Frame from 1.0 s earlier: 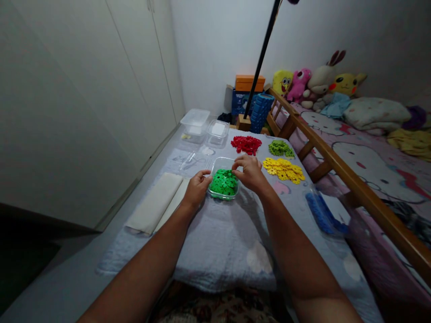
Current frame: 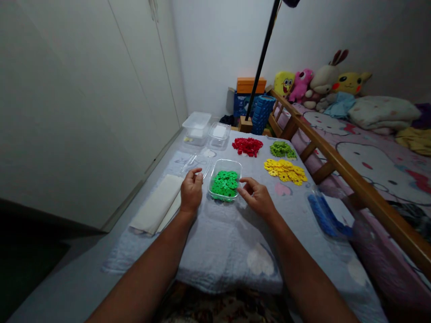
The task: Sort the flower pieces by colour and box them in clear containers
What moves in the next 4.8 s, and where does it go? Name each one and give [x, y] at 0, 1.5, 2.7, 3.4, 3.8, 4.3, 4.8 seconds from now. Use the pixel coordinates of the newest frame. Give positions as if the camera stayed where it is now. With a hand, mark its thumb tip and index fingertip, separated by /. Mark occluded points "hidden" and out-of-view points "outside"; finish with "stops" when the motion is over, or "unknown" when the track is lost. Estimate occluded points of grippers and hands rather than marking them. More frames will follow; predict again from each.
clear container of green flower pieces: [225, 182] [235, 181] [237, 179] [237, 179] [237, 179] [236, 179] [233, 179]
clear plastic lid: [194, 165] [198, 167] [239, 166] [243, 174] [275, 164] [248, 164] [240, 169]
left hand: [202, 174]/[202, 171] [203, 179]/[203, 179] [225, 188]/[226, 191] [231, 184]/[231, 178] [225, 181]/[220, 170] [226, 180]/[223, 175] [221, 177]/[221, 175]
right hand: [238, 189]/[237, 184] [250, 183]/[253, 179] [249, 183]/[250, 178] [261, 178]/[260, 171] [284, 164]/[283, 159] [244, 170]/[244, 163] [232, 171]/[230, 170]

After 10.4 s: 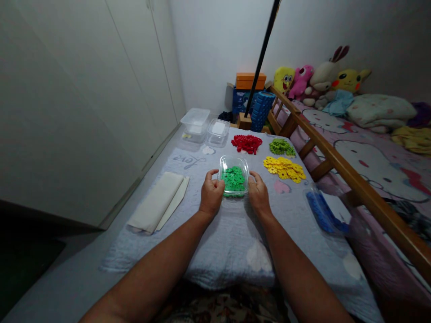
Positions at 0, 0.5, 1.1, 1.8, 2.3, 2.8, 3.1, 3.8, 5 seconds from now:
clear container of green flower pieces: [234, 178] [232, 178] [233, 180] [226, 181] [221, 179] [217, 178] stops
clear plastic lid: [234, 172] [232, 173] [233, 174] [226, 176] [221, 174] [218, 172] stops
pile of yellow flower pieces: [284, 169] [284, 169] [284, 169] [277, 166] [276, 166] [273, 169] [262, 170] [247, 182] [244, 184]
left hand: [223, 181]/[219, 173] [221, 178]/[218, 172] [222, 176]/[218, 170] [214, 177]/[211, 167] [210, 174]/[205, 165] [206, 173]/[202, 165] stops
right hand: [250, 177]/[247, 172] [246, 179]/[245, 174] [241, 157]/[242, 166] [283, 156]/[293, 156] [283, 158]/[289, 162] [276, 165]/[280, 165] [260, 171]/[262, 168] [271, 157]/[276, 154] [253, 175]/[249, 169]

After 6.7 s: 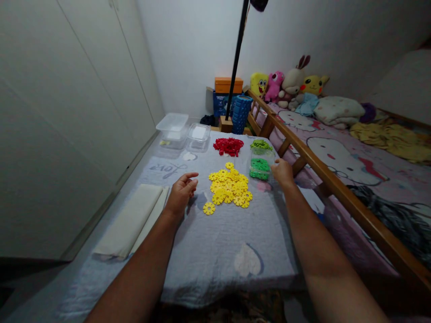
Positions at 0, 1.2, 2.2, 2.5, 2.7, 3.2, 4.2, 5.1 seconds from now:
clear container of green flower pieces: [260, 167] [278, 168] [284, 170] stops
clear plastic lid: [261, 160] [282, 160] [289, 161] [291, 165] stops
empty clear container: [199, 141] [199, 141] [199, 141] [199, 141] [199, 141] [199, 141] [201, 142] [199, 157]
clear lid with white label: [199, 132] [199, 132] [199, 132] [199, 132] [199, 132] [199, 132] [201, 133] [199, 149]
left hand: [199, 181]/[198, 176] [200, 183]/[200, 177] [202, 184]/[201, 178] [202, 184]/[202, 179] [204, 185]/[204, 180] [218, 199]/[220, 194] [207, 147]/[201, 139] [205, 167]/[203, 160]
right hand: [271, 165]/[270, 160] [279, 170]/[275, 165] [280, 167]/[279, 162] [239, 177]/[240, 169] [231, 177]/[233, 168] [232, 177]/[230, 170] [231, 180]/[229, 173] [233, 178]/[230, 175]

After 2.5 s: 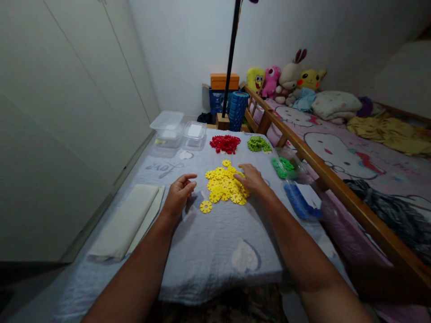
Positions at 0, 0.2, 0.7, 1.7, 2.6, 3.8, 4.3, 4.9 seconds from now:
pile of yellow flower pieces: [226, 185] [224, 185] [225, 184] [224, 184] [223, 185] [232, 193] [230, 194] [234, 187]
empty clear container: [195, 139] [195, 139] [195, 139] [197, 140] [194, 155] [196, 168] stops
clear lid with white label: [195, 130] [195, 130] [195, 130] [196, 131] [194, 147] [196, 159] stops
left hand: [198, 182]/[198, 177] [199, 184]/[199, 179] [215, 197]/[216, 192] [203, 145]/[197, 137] [201, 165]/[199, 158] [235, 204]/[225, 178] [219, 184]/[216, 170] [194, 177]/[191, 171]
right hand: [236, 174]/[237, 166] [228, 174]/[230, 165] [229, 174]/[227, 168] [228, 177]/[226, 170] [229, 175]/[227, 172] [223, 182]/[219, 179] [234, 179]/[230, 174] [208, 210]/[204, 203]

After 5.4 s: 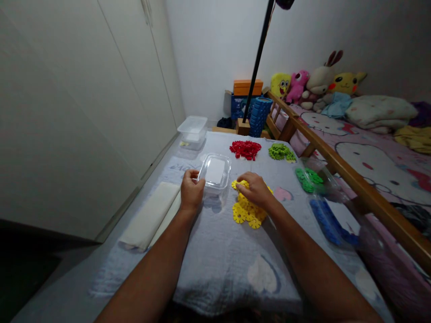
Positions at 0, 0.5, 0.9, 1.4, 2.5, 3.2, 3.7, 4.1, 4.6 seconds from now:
empty clear container: [215, 179] [218, 185] [220, 188] [220, 189] [220, 188] [218, 193] [219, 190] stops
clear lid with white label: [215, 170] [219, 176] [221, 177] [221, 176] [220, 174] [215, 170] [203, 171] [195, 172] [197, 168]
right hand: [237, 185]/[236, 184] [231, 165]/[232, 163] [234, 163]/[235, 161] [235, 160]/[236, 157] [236, 184]/[234, 170] [232, 185]/[230, 178] [236, 183]/[234, 176] [234, 182]/[233, 176] [232, 184]/[232, 175]

